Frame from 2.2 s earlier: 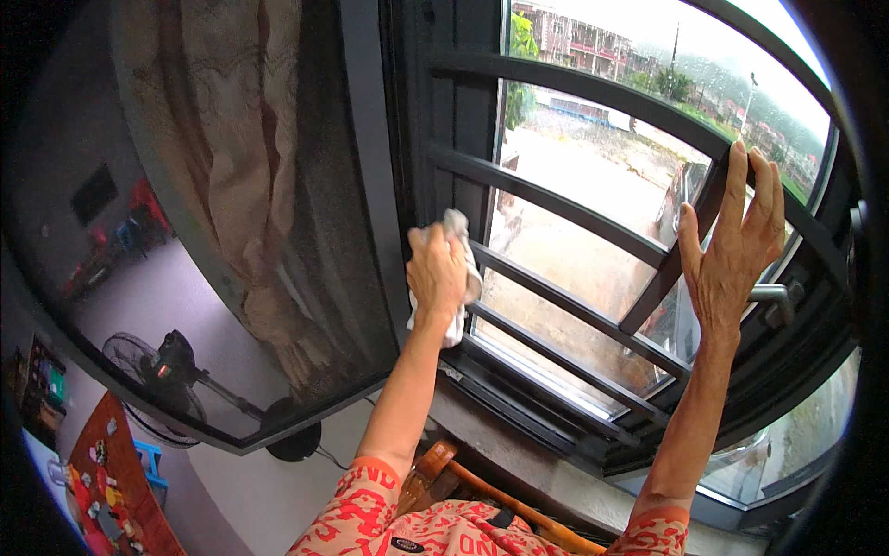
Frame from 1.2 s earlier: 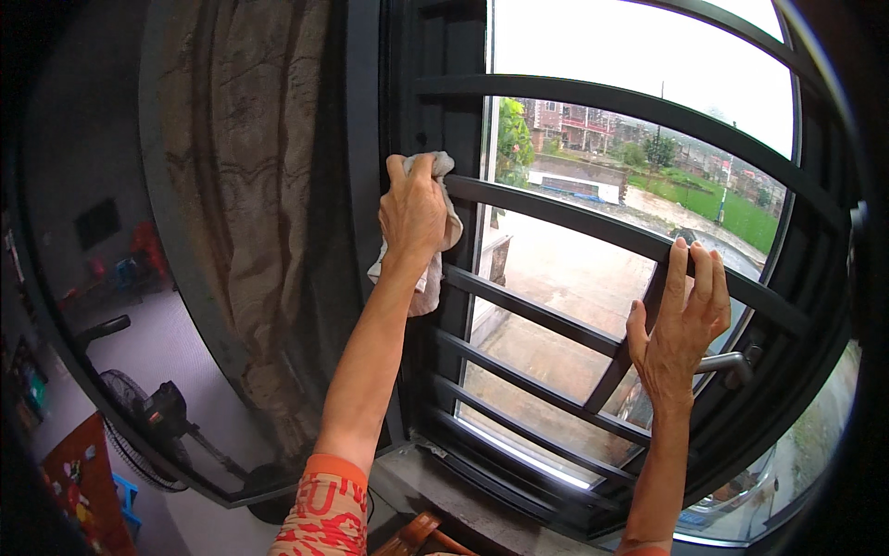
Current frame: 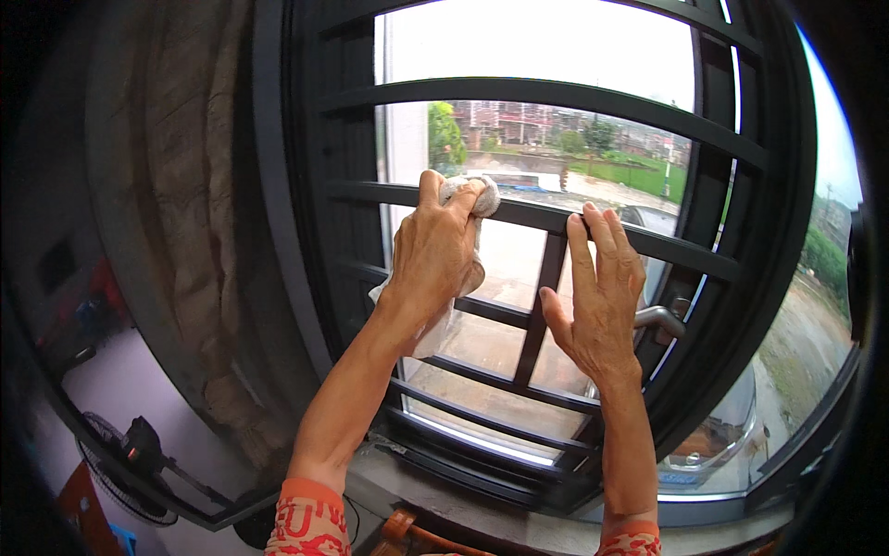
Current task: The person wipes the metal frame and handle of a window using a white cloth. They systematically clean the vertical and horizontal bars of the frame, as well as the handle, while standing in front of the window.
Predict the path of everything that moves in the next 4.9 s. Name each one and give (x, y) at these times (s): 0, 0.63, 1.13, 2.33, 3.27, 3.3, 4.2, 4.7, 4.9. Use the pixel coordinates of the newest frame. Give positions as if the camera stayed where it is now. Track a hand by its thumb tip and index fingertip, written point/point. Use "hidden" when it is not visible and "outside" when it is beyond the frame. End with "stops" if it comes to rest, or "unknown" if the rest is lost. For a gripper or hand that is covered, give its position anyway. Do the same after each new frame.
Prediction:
white cloth: (451, 257) (519, 271) (611, 288) (429, 268) (361, 274) (361, 281) (511, 338) (539, 343) (521, 376)
left hand: (470, 217)/(472, 190) (535, 234)/(537, 203) (641, 253)/(653, 226) (449, 201)/(436, 182) (352, 222)/(336, 216) (354, 228)/(337, 222) (515, 293)/(500, 271) (544, 330)/(538, 301) (529, 365)/(522, 342)
right hand: (557, 295)/(579, 221) (708, 322)/(725, 281) (698, 326)/(712, 287) (719, 316)/(737, 278) (721, 318)/(732, 280) (721, 318)/(732, 279) (705, 322)/(706, 293) stops

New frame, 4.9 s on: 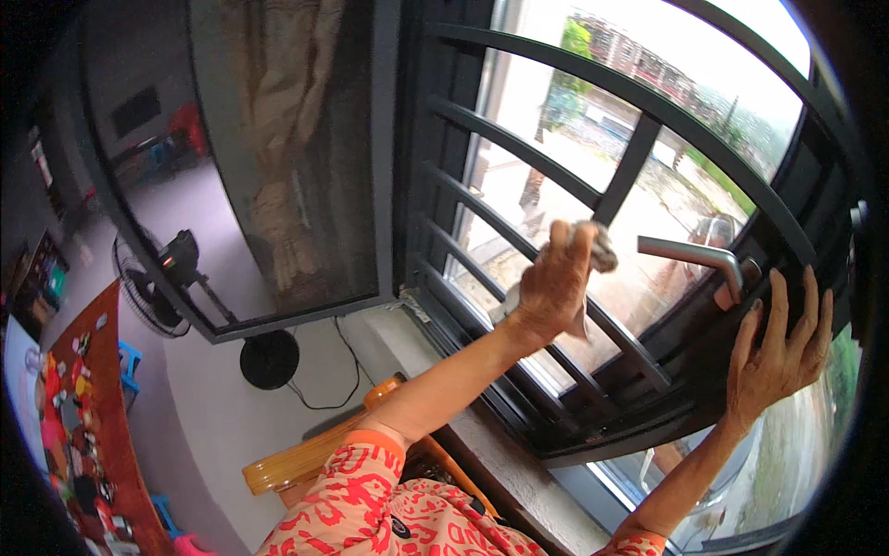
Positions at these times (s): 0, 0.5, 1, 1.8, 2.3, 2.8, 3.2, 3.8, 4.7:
white cloth: (576, 271) (532, 371) (589, 305) (505, 253) (529, 273) (560, 309) (561, 278) (541, 292) (458, 208)
left hand: (588, 266)/(592, 233) (523, 312)/(552, 301) (499, 326)/(503, 311) (440, 318)/(444, 317) (457, 342)/(458, 339) (468, 387)/(473, 383) (458, 390)/(462, 387) (453, 382)/(458, 379) (399, 360)/(403, 361)
right hand: (771, 303)/(781, 272) (529, 343)/(567, 286) (607, 290)/(608, 237) (523, 219)/(511, 183) (544, 253)/(531, 211) (556, 321)/(553, 264) (575, 270)/(565, 232) (537, 300)/(537, 259) (452, 200)/(448, 174)

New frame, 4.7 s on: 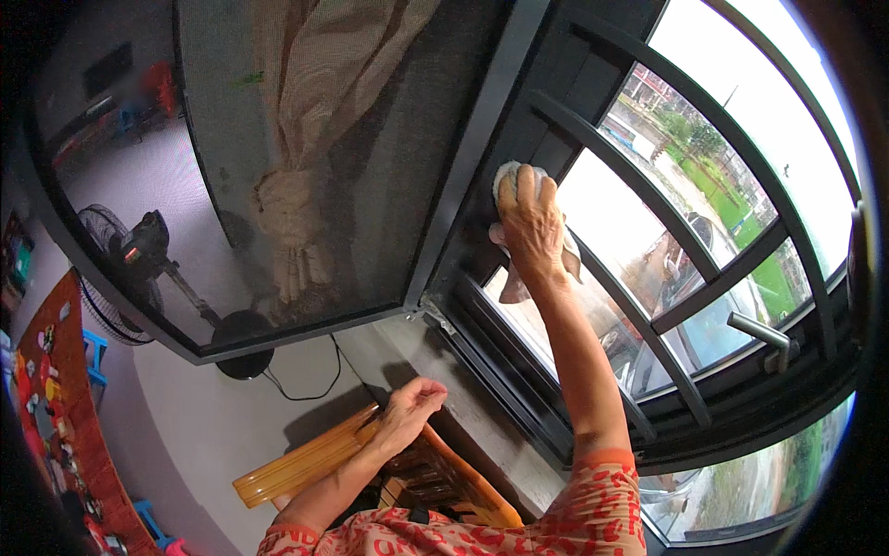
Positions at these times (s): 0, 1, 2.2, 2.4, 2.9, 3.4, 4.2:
white cloth: (520, 225) (606, 336) (662, 442) (753, 382) (773, 308) (765, 288) (674, 142)
left hand: (443, 395)/(444, 393) (518, 451)/(518, 447) (569, 487)/(570, 482) (570, 473)/(570, 469) (565, 367)/(572, 339) (586, 185)/(596, 135) (578, 193)/(604, 141)
right hand: (511, 214)/(513, 183) (592, 325)/(617, 286) (676, 427)/(690, 398) (764, 374)/(799, 352) (793, 284)/(809, 250) (788, 264)/(803, 226) (681, 110)/(677, 80)

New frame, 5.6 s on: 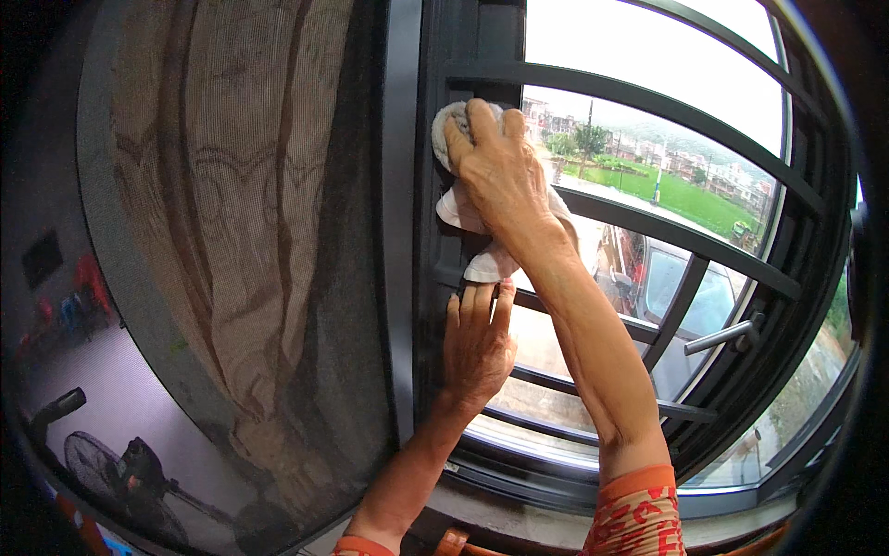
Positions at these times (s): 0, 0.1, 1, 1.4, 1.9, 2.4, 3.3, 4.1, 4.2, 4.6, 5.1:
white cloth: (472, 192) (470, 204) (451, 223) (448, 259) (463, 277) (477, 282) (526, 171) (557, 158) (521, 148) (560, 158) (632, 176)
left hand: (510, 331)/(509, 282) (504, 331)/(504, 281) (501, 340)/(505, 297) (475, 378)/(477, 351) (465, 371)/(459, 327) (484, 388)/(455, 328) (487, 388)/(464, 332) (479, 388)/(463, 334) (477, 388)/(462, 334) stops
right hand: (472, 161)/(465, 129) (464, 178)/(460, 154) (436, 225)/(432, 182) (450, 260)/(437, 235) (460, 265)/(457, 245) (456, 285)/(457, 271) (527, 140)/(514, 94) (550, 110)/(545, 71) (516, 100)/(518, 74) (560, 114)/(564, 76) (643, 137)/(640, 87)

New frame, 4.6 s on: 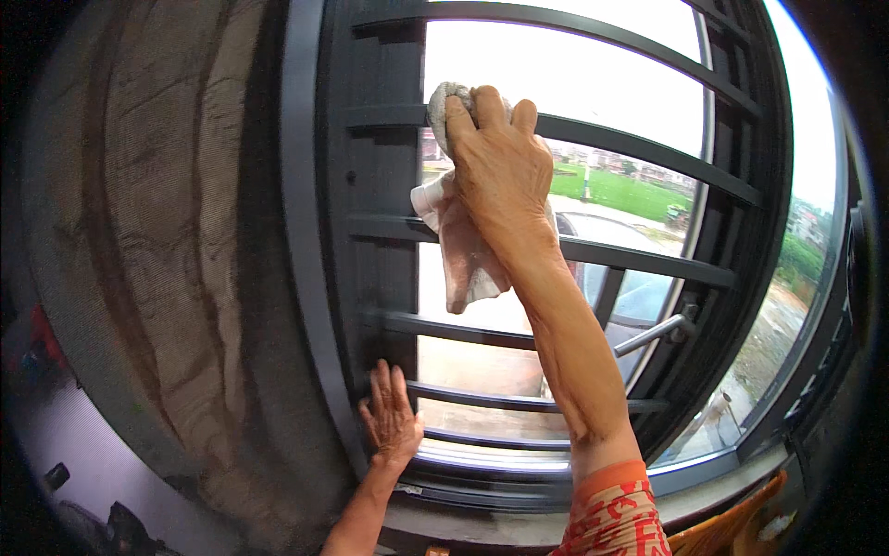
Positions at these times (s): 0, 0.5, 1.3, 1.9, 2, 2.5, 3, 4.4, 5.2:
white cloth: (461, 197) (536, 205) (445, 269) (569, 298) (577, 297) (566, 328) (568, 313) (477, 322) (482, 305)
right hand: (460, 153)/(461, 115) (545, 164)/(541, 115) (440, 235)/(441, 218) (578, 269)/(583, 228) (586, 268)/(592, 226) (581, 304)/(589, 260) (572, 285)/(565, 244) (495, 293)/(478, 245) (496, 273)/(478, 228)

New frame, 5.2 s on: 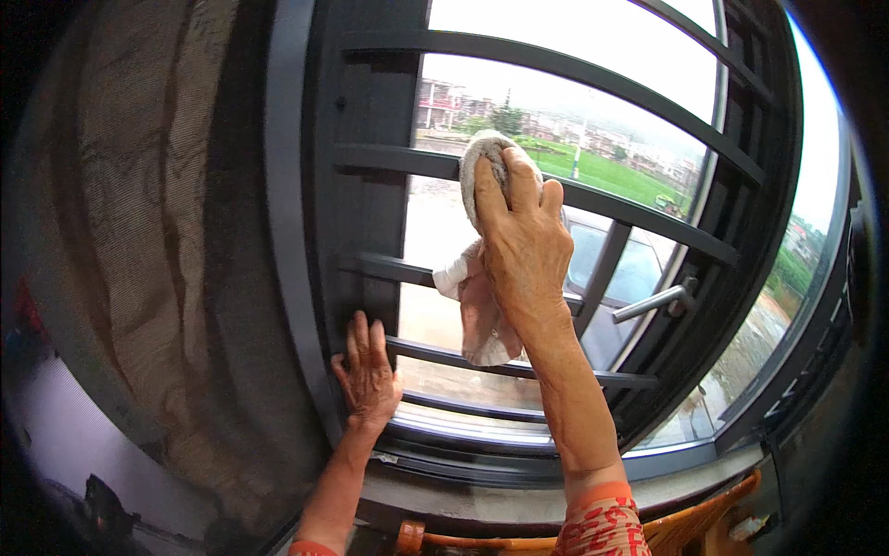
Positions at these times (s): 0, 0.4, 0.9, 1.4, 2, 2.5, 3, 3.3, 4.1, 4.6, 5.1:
white cloth: (481, 250) (574, 270) (599, 277) (600, 273) (638, 281) (670, 295) (621, 278) (588, 296) (590, 290) (570, 333) (553, 336)
right hand: (498, 216)/(482, 163) (583, 241)/(591, 184) (616, 251)/(625, 195) (604, 267)/(619, 202) (646, 261)/(667, 209) (681, 266)/(700, 223) (635, 251)/(648, 202) (589, 288)/(600, 236) (565, 283)/(587, 248) (555, 324)/(560, 305) (550, 324)/(552, 300)

